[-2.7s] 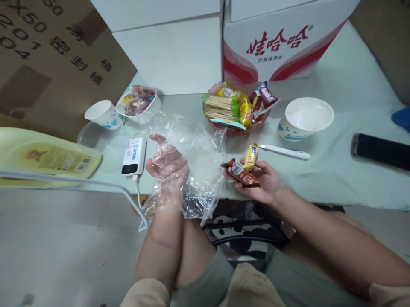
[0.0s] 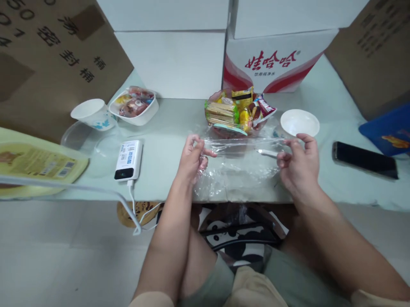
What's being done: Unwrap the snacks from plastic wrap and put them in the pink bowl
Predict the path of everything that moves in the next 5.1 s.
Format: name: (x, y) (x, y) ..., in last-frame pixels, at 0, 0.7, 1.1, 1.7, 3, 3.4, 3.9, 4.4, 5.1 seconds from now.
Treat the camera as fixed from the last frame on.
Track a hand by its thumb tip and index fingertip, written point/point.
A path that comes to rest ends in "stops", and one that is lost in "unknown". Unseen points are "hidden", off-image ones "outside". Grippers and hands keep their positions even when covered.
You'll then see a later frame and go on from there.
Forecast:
clear plastic wrap: (236, 164) (240, 161) (232, 159) (221, 164) (227, 167) (224, 167) (229, 169) (224, 174) (224, 173)
left hand: (204, 136)/(198, 142) (214, 131)/(206, 137) (200, 129)/(199, 137) (187, 138)/(202, 140) (195, 136)/(210, 139) (188, 135)/(202, 139) (196, 143)/(191, 144) (190, 155)/(183, 149) (201, 156)/(190, 148)
right hand: (290, 137)/(295, 137) (282, 154)/(286, 142) (278, 159)/(281, 147) (257, 174)/(255, 161) (269, 172)/(270, 153) (264, 171)/(261, 154) (272, 173)/(260, 165) (269, 177)/(261, 166) (258, 187)/(249, 180)

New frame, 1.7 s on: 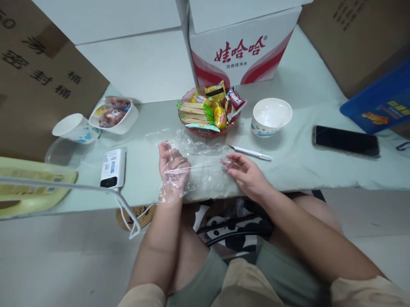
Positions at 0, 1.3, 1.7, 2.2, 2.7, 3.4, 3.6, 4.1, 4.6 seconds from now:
clear plastic wrap: (192, 166) (197, 169) (197, 169) (205, 169) (203, 174) (202, 173) (206, 176) stops
left hand: (158, 144)/(172, 145) (164, 142)/(181, 142) (157, 142)/(172, 143) (170, 147)/(168, 149) (169, 159)/(162, 154) (178, 159)/(167, 152) (179, 160)/(174, 156) (177, 161)/(176, 156) (184, 166)/(173, 145)
right hand: (226, 173)/(227, 158) (233, 169)/(240, 149) (233, 168)/(238, 150) (245, 168)/(236, 161) (245, 173)/(239, 162) (236, 183)/(228, 177) (237, 182)/(226, 174) (234, 179)/(223, 166) (235, 174)/(229, 163)

